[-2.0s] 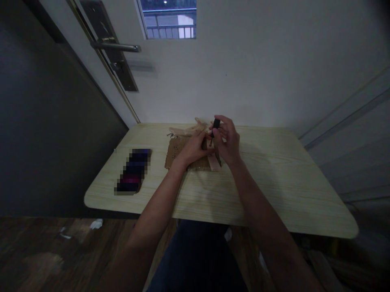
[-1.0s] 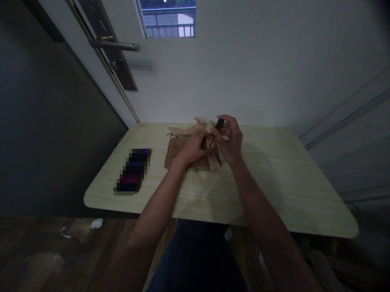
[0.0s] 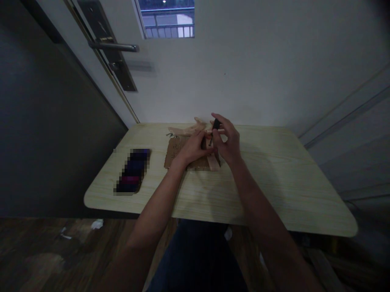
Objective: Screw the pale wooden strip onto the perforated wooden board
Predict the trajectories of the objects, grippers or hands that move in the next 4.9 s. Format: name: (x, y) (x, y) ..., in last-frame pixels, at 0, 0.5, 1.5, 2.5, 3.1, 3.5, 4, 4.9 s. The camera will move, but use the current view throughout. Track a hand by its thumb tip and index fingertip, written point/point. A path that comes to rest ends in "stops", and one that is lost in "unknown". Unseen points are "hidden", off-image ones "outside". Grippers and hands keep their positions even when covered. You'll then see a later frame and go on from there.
right hand: (213, 130)/(211, 115) (213, 128)/(213, 116) (214, 129)/(210, 115) (210, 130)/(212, 120) (211, 130)/(217, 121) (211, 130)/(214, 120) stops

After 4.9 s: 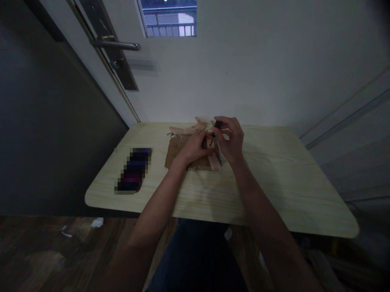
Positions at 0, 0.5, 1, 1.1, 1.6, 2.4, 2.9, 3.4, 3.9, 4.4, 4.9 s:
right hand: (213, 129)/(215, 118) (212, 129)/(215, 117) (212, 130)/(214, 117) (211, 130)/(215, 118) (212, 130)/(212, 117) (213, 129)/(218, 117) (215, 128)/(218, 113) (219, 128)/(216, 114) (212, 129)/(221, 120) (216, 129)/(223, 118) (218, 128)/(218, 119)

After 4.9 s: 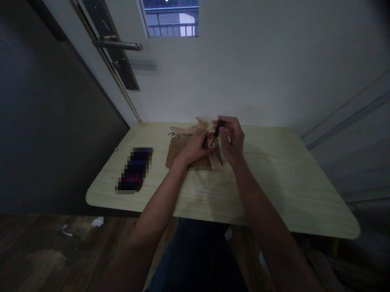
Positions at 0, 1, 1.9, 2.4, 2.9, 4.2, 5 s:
right hand: (220, 128)/(219, 119) (215, 128)/(218, 118) (214, 129)/(218, 120) (213, 129)/(217, 117) (215, 129)/(213, 117) stops

